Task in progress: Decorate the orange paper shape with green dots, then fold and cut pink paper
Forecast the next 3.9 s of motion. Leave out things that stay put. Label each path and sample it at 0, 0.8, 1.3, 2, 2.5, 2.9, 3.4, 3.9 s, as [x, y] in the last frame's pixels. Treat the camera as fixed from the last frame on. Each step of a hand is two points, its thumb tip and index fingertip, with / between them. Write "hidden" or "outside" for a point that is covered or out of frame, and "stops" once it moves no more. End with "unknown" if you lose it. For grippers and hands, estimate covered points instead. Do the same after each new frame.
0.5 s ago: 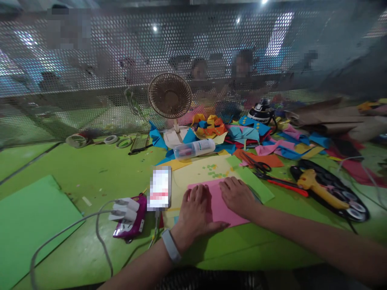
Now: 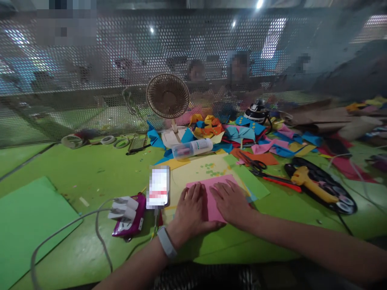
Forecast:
pink paper sheet: [214, 200] [216, 202] [215, 197] [208, 195] [208, 194] [213, 193] [217, 190] [213, 192]
left hand: [223, 228]/[206, 190] [214, 232]/[202, 195] [213, 218]/[219, 213] [209, 214]/[216, 209] [208, 212]/[216, 204] [205, 211]/[215, 201] [171, 215]/[185, 203] [197, 202]/[209, 190]
right hand: [217, 200]/[210, 188] [237, 229]/[226, 210] [242, 217]/[231, 213] [239, 212]/[227, 209] [237, 207]/[227, 204] [244, 205]/[232, 202] [253, 202]/[239, 199] [244, 201]/[234, 197]

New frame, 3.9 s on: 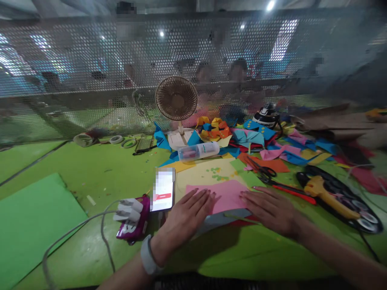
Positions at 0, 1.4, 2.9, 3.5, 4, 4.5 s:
pink paper sheet: [219, 197] [210, 187] [211, 186] [210, 187] hidden hidden
red and black utility knife: [290, 191] [285, 185] [262, 192] [265, 194] [263, 189] [261, 193]
left hand: [203, 208]/[216, 197] [206, 209]/[213, 197] [219, 229]/[224, 201] [218, 229]/[224, 202] unknown
right hand: [253, 210]/[242, 205] [286, 191]/[283, 188] [260, 193]/[271, 197] [263, 197]/[274, 200] [263, 192]/[273, 196] [260, 195]/[270, 197]

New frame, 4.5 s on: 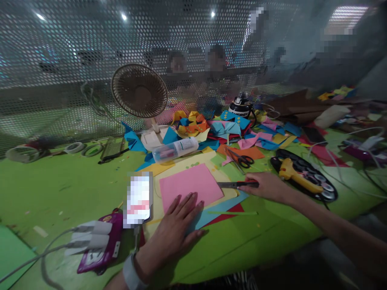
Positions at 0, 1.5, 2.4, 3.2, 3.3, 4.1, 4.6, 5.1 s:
red and black utility knife: [241, 185] [239, 194] [233, 196] [228, 200] [228, 201] [227, 203] [223, 206] [219, 209]
right hand: [240, 187]/[250, 187] [241, 198]/[234, 189] [238, 201]/[230, 192] [232, 206]/[225, 195] [230, 206]/[224, 196] [229, 209]/[223, 199] [227, 212]/[220, 203] [222, 213]/[216, 204]

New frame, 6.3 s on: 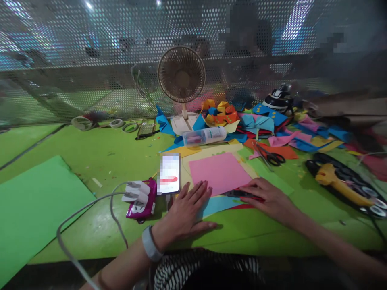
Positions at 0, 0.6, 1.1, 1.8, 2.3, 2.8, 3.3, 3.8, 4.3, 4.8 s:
pink paper sheet: [219, 174] [219, 175] [219, 176] [219, 176] [218, 175] [218, 176] [217, 178] [218, 176] [225, 188] [224, 189]
red and black utility knife: [242, 194] [240, 196] [238, 197] [230, 198] [225, 203] [290, 174] [297, 179] stops
right hand: [245, 199]/[238, 189] [243, 200]/[236, 191] [240, 201]/[234, 191] [233, 202]/[227, 193] [233, 207]/[226, 198] [292, 179]/[289, 171] [240, 198]/[231, 179] [241, 199]/[234, 192] [207, 162]/[204, 156] [206, 157]/[205, 160]

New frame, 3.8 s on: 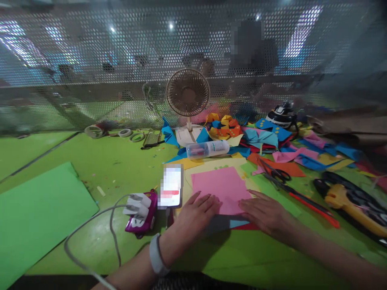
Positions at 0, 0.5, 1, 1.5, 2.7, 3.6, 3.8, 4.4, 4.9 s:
pink paper sheet: [221, 192] [228, 205] [227, 206] [225, 203] [219, 188] stops
left hand: [214, 219]/[221, 204] [218, 226]/[226, 217] [214, 223]/[223, 215] [212, 218]/[222, 210] [216, 198]/[211, 208] [210, 194]/[208, 199] stops
right hand: [245, 218]/[238, 210] [210, 177]/[208, 169] [210, 171]/[209, 174] [220, 164]/[216, 164] [237, 190]/[239, 194] [233, 192]/[237, 184] [234, 192]/[240, 186] [235, 192]/[244, 195] [236, 193]/[239, 191]

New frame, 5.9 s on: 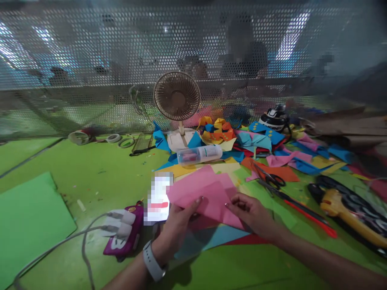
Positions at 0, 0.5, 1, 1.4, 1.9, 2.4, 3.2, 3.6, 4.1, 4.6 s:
pink paper sheet: [204, 196] [202, 195] [193, 185] [195, 184] [194, 184] [195, 185] [193, 186] [187, 182] [202, 194] [206, 193]
left hand: [202, 198]/[202, 198] [200, 197]/[198, 196] [190, 189]/[186, 189] [188, 189]/[185, 185] [189, 189]/[185, 185] [188, 189]/[185, 185] [189, 189]/[184, 186] [182, 186]/[178, 184] [199, 199]/[199, 199] [184, 190]/[186, 194]
right hand: [227, 205]/[231, 210] [226, 209]/[233, 215] [228, 207]/[232, 208] [229, 205]/[230, 207] [231, 203]/[231, 208] [233, 201]/[232, 208] [231, 203]/[233, 211] [232, 203]/[233, 210] [219, 210]/[218, 206] [216, 205]/[219, 215]

